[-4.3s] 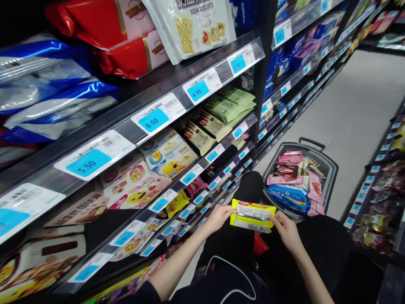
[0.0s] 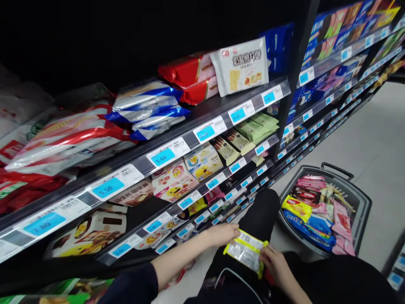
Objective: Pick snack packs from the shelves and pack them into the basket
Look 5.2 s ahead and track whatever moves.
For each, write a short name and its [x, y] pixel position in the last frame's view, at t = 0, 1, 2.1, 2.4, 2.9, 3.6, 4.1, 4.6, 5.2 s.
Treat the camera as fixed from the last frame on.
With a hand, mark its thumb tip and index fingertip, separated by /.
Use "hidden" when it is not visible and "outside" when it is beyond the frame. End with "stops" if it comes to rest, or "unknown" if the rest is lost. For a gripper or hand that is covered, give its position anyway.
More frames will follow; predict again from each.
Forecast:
yellow Nabati wafer pack: [246, 251] [252, 245] [253, 247] [254, 250] [278, 241] [294, 257] [295, 253] [314, 250] [308, 243]
left hand: [235, 246]/[235, 240] [237, 243]/[237, 241] [242, 242]/[237, 242] [244, 243]/[240, 250] [251, 237]/[246, 248] [265, 236]/[261, 227] [267, 231]/[262, 230] [269, 234]/[269, 238] [269, 229]/[267, 227]
right hand: [262, 255]/[260, 258] [270, 253]/[264, 249] [263, 259]/[266, 265] [268, 258]/[264, 261] [299, 257]/[301, 273] [319, 276]/[321, 269] [320, 274]/[324, 270] [344, 303]/[336, 291] [328, 262]/[323, 264]

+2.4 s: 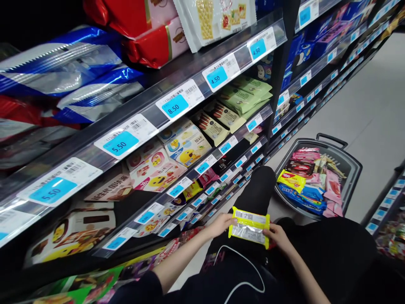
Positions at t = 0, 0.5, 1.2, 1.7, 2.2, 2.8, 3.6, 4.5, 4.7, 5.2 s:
yellow Nabati wafer pack: [249, 227] [272, 222] [290, 237] [292, 233] [316, 232] [305, 216] [330, 170] [289, 160] [289, 163] [291, 163]
left hand: [239, 220]/[237, 226] [244, 218]/[241, 227] [259, 214]/[255, 205] [261, 210]/[256, 209] [263, 214]/[263, 217] [264, 206]/[262, 203] [250, 197]/[248, 182] [249, 199]/[248, 183] stops
right hand: [263, 230]/[260, 232] [293, 230]/[294, 242] [311, 243]/[313, 236] [313, 242]/[316, 236] [335, 267]/[330, 258] [319, 228]/[315, 230] [327, 182]/[325, 186] [275, 175]/[277, 164] [285, 179]/[279, 170] [282, 179]/[281, 170]

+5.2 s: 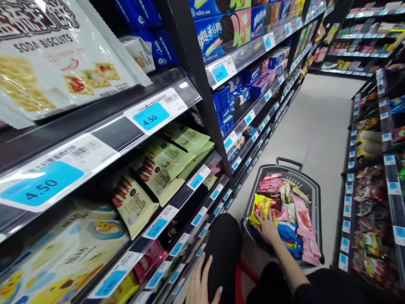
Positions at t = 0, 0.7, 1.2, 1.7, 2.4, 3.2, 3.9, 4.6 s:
yellow Nabati wafer pack: [261, 208] [260, 223] stops
light green Franzzi biscuit pack: [168, 155] [168, 155] [117, 193] [241, 268] [278, 270] [279, 278] outside [264, 265]
left hand: [213, 283]/[209, 256] [181, 175]/[174, 153] [93, 214]/[101, 189] [175, 302]/[191, 259] [261, 271]/[261, 252] [263, 274]/[256, 262] outside [262, 269]/[257, 245]

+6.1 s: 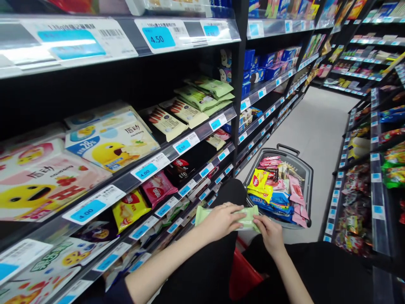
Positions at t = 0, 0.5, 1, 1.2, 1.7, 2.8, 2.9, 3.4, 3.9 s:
light green Franzzi biscuit pack: [228, 218] [227, 218] [227, 214] [226, 216] [225, 220] [231, 221] [231, 221] [234, 224] [234, 225]
left hand: [242, 225]/[248, 217] [248, 220]/[251, 224] [248, 216]/[247, 220] [249, 214]/[246, 218] [241, 213]/[237, 214] [206, 221]/[207, 222] [206, 220]/[206, 224] [210, 224]/[214, 225] [203, 232]/[205, 229]
right hand: [255, 221]/[251, 219] [255, 220]/[251, 220] [255, 222]/[255, 213] [254, 217]/[253, 216] [253, 212]/[253, 215] [253, 213]/[256, 217] [253, 212]/[256, 216] [256, 211]/[259, 215] [256, 213]/[260, 217]

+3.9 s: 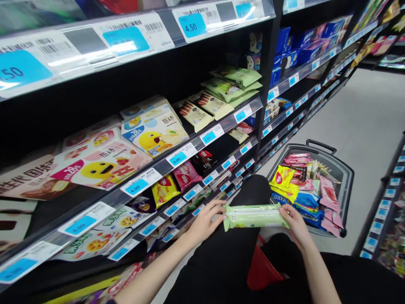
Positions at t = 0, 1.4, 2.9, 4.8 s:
light green Franzzi biscuit pack: [255, 217] [248, 217] [262, 220] [328, 195]
left hand: [225, 218]/[226, 216] [230, 206]/[230, 214] [229, 207]/[225, 201] [239, 99]/[236, 80]
right hand: [279, 209]/[282, 214] [271, 211]/[269, 210] [301, 225]/[296, 219] unknown

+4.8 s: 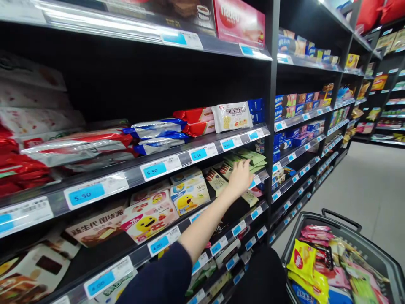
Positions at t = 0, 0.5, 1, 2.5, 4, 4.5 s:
light green Franzzi biscuit pack: [254, 157] [254, 158] [260, 210] [254, 297] [252, 296] [252, 292]
left hand: [253, 173]/[251, 161] [255, 161]/[255, 152] [237, 210]/[233, 203] outside [266, 303]/outside outside

